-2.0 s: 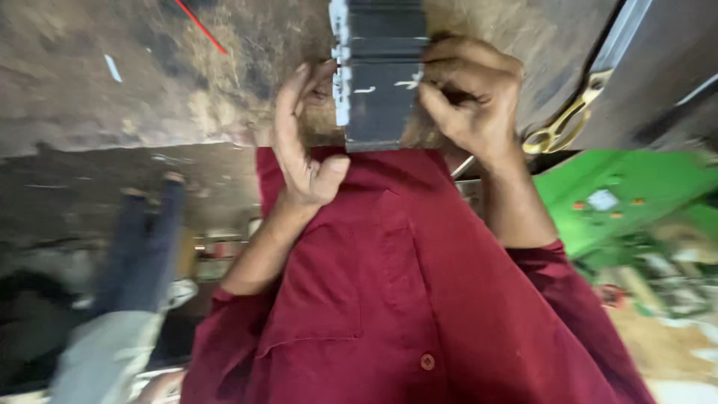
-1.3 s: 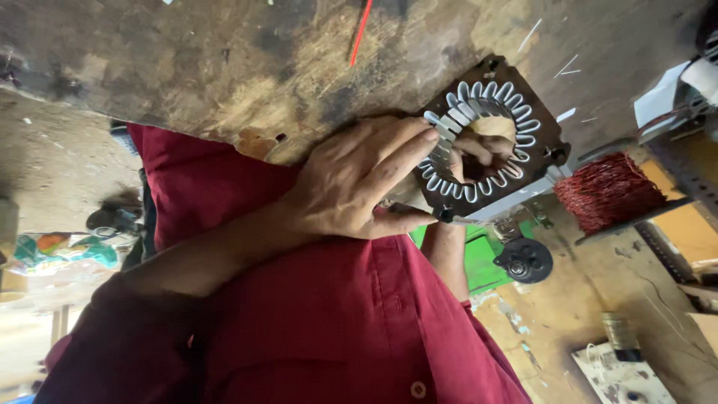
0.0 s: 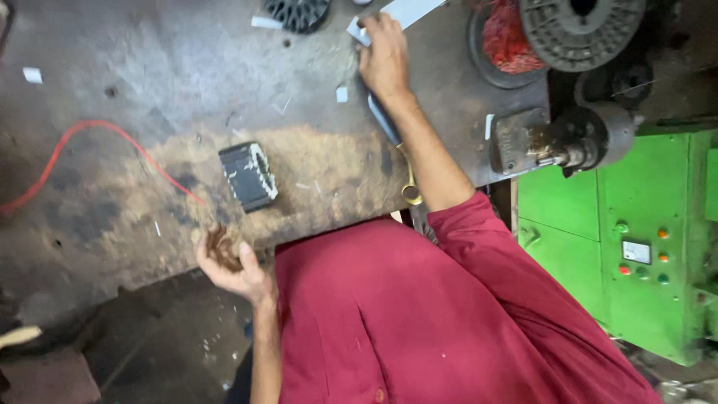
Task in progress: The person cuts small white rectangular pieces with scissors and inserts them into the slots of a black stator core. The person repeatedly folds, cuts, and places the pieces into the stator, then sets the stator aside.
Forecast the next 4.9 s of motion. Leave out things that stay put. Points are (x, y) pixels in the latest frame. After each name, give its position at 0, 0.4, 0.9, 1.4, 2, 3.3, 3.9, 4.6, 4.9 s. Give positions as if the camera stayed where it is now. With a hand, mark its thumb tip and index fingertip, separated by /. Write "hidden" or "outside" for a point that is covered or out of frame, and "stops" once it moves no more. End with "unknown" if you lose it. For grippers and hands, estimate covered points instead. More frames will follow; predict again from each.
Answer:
gold-handled scissors: (402, 151) (402, 151) (402, 151) (402, 148) (416, 181) (404, 253) (401, 254) (420, 221) (423, 204)
small white insulation piece: (358, 30) (361, 35) (332, 226) (331, 193) (326, 203) (357, 227) (353, 226) (353, 214) (347, 200)
long white insulation strip: (411, 9) (422, 7) (426, 38) stops
left hand: (245, 240)/(203, 228) (284, 228)/(255, 215) (328, 213)/(315, 190) (330, 190)/(334, 178) (339, 194)/(336, 185) (362, 228)/(358, 224) (360, 228)/(354, 227) (359, 206)/(350, 202) (350, 206)/(340, 181)
right hand: (345, 24)/outside (347, 30)/outside (334, 208)/(319, 190) (413, 184)/(417, 158) (442, 200)/(432, 209) (454, 259)/(430, 278) (438, 275)/(429, 275) (448, 243)/(441, 245) (451, 223)/(445, 229)

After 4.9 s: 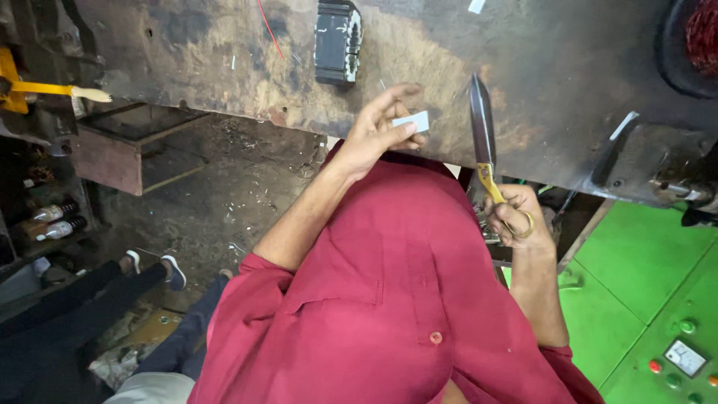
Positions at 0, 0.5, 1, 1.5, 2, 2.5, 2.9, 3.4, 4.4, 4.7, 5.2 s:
black stator core: (338, 43) (338, 43) (338, 43) (338, 43) (338, 43) (338, 43) (338, 43) (338, 43) (306, 48) (290, 37) (291, 36)
gold-handled scissors: (485, 171) (468, 198) (457, 194) (452, 192) (454, 193) (455, 194) (479, 162) (534, 93) stops
small white insulation piece: (412, 122) (403, 114) (416, 124) (412, 124) (415, 124) (414, 126) (408, 121) (444, 178) (398, 87) (362, 68) (349, 70)
left hand: (412, 128)/(416, 98) (413, 113)/(420, 97) (420, 133)/(424, 120) (419, 134)/(422, 125) (423, 132)/(422, 126) (424, 132)/(426, 125) (415, 117)/(417, 109) (436, 181)/(439, 176) (335, 65)/(322, 19) (307, 38)/(310, 6) (306, 45)/(308, 10)
right hand: (501, 206)/(490, 211) (528, 225)/(481, 229) (515, 223)/(471, 229) (504, 217)/(468, 226) (506, 219)/(470, 226) (482, 231)/(473, 230) (481, 196)/(484, 194) (450, 156)/(444, 140) (400, 99)/(403, 86) (366, 80)/(370, 68) (357, 76)/(359, 71)

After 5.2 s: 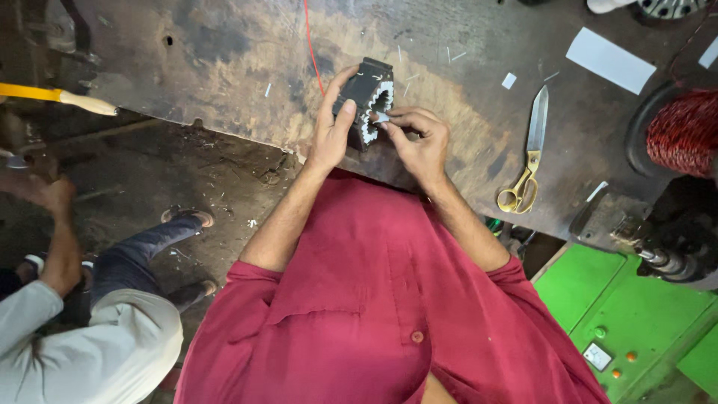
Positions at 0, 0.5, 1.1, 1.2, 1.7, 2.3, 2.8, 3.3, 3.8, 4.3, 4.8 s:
black stator core: (368, 103) (369, 102) (365, 110) (365, 112) (362, 120) (356, 120) (355, 121) (359, 125) (383, 139) (375, 140) (375, 138)
small white insulation piece: (381, 118) (389, 123) (379, 135) (379, 136) (380, 140) (382, 143) (379, 146) hidden hidden hidden hidden
left hand: (355, 96)/(356, 62) (345, 90)/(351, 59) (339, 109)/(341, 74) (339, 114)/(339, 77) (338, 122)/(337, 83) (332, 125)/(333, 84) (333, 128)/(335, 89) (350, 149)/(351, 101) (390, 167)/(338, 113) (393, 154)/(356, 108) (362, 152)/(297, 114)
right hand: (388, 124)/(391, 120) (395, 127)/(399, 124) (384, 134)/(387, 135) (385, 136)/(387, 138) (380, 149)/(385, 144) (387, 151)/(388, 146) (386, 146)/(398, 130) (392, 146)/(402, 129) (421, 139)/(418, 109) (409, 137)/(406, 106) (431, 133)/(419, 127)

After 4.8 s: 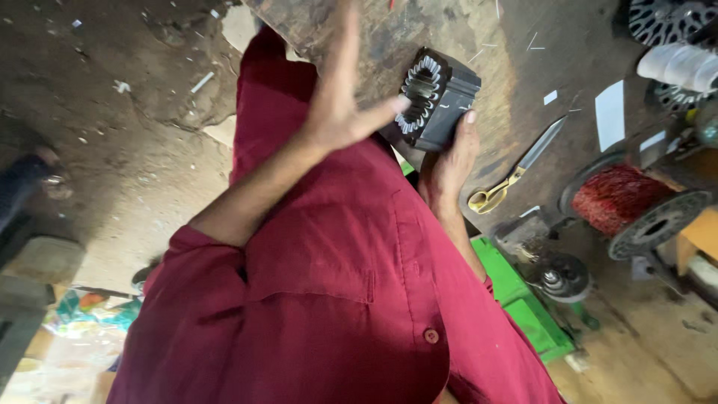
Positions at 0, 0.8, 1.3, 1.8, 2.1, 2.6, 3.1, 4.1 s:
black stator core: (439, 100) (453, 143) (499, 220) (493, 206) (471, 155) (469, 132) (460, 132) (443, 115)
left hand: (400, 101)/(349, 7) (391, 152)/(411, 57) (428, 231)/(452, 164) (442, 208)/(465, 145) (440, 137)/(452, 92) (436, 104)/(443, 99) (423, 116)/(432, 108) (419, 140)/(419, 91)
right hand: (474, 115)/(456, 97) (532, 135)/(483, 155) (559, 196)/(508, 206) (538, 190)/(504, 185) (515, 152)/(487, 134) (496, 131)/(479, 114) (484, 130)/(471, 114) (458, 115)/(465, 103)

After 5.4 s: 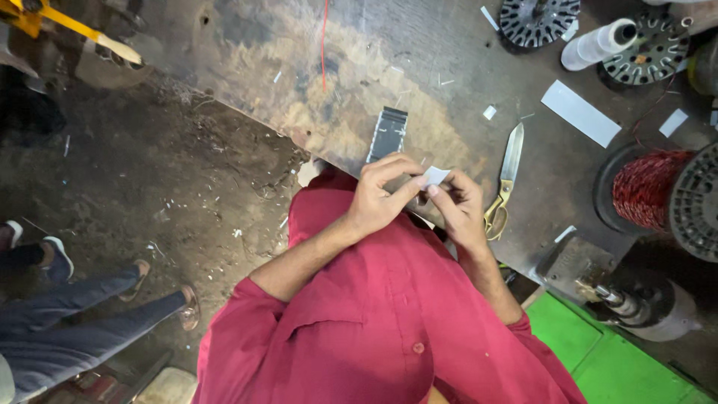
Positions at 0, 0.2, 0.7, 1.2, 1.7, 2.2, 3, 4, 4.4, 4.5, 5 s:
small white insulation piece: (434, 176) (425, 186) (427, 204) (423, 187) (415, 197) (424, 198) (441, 242) (442, 258) (438, 236) (440, 238) (430, 230)
left hand: (421, 180)/(421, 173) (416, 190)/(417, 183) (423, 201)/(426, 192) (418, 191)/(414, 186) (420, 195)/(417, 192) (420, 204)/(420, 195) (432, 247)/(434, 239) (436, 262)/(439, 253) (438, 242)/(439, 233) (436, 244)/(437, 235) (426, 238)/(428, 228)
right hand: (430, 190)/(427, 182) (431, 194)/(443, 180) (436, 202)/(442, 192) (428, 212)/(443, 180) (433, 199)/(433, 181) (432, 204)/(434, 195) (444, 247)/(445, 240) (448, 258)/(450, 255) (440, 239)/(441, 236) (442, 242)/(440, 237) (434, 234)/(435, 230)

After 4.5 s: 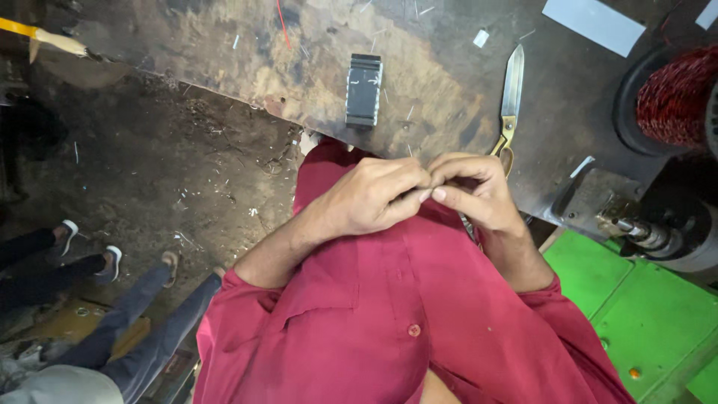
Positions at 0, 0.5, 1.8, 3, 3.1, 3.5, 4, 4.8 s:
small white insulation piece: (431, 189) (421, 181) (415, 180) (422, 189) (421, 191) (425, 197) (408, 168) (388, 129)
left hand: (425, 195)/(425, 186) (415, 190)/(416, 179) (409, 189)/(414, 178) (412, 187)/(412, 178) (413, 188)/(412, 181) (416, 199)/(415, 194) (399, 157)/(393, 155) (396, 120)/(406, 113)
right hand: (436, 192)/(433, 187) (428, 184)/(429, 179) (423, 181)/(425, 176) (438, 184)/(440, 182) (435, 189)/(436, 180) (422, 196)/(432, 190) (477, 154)/(478, 151) (497, 152)/(507, 143)

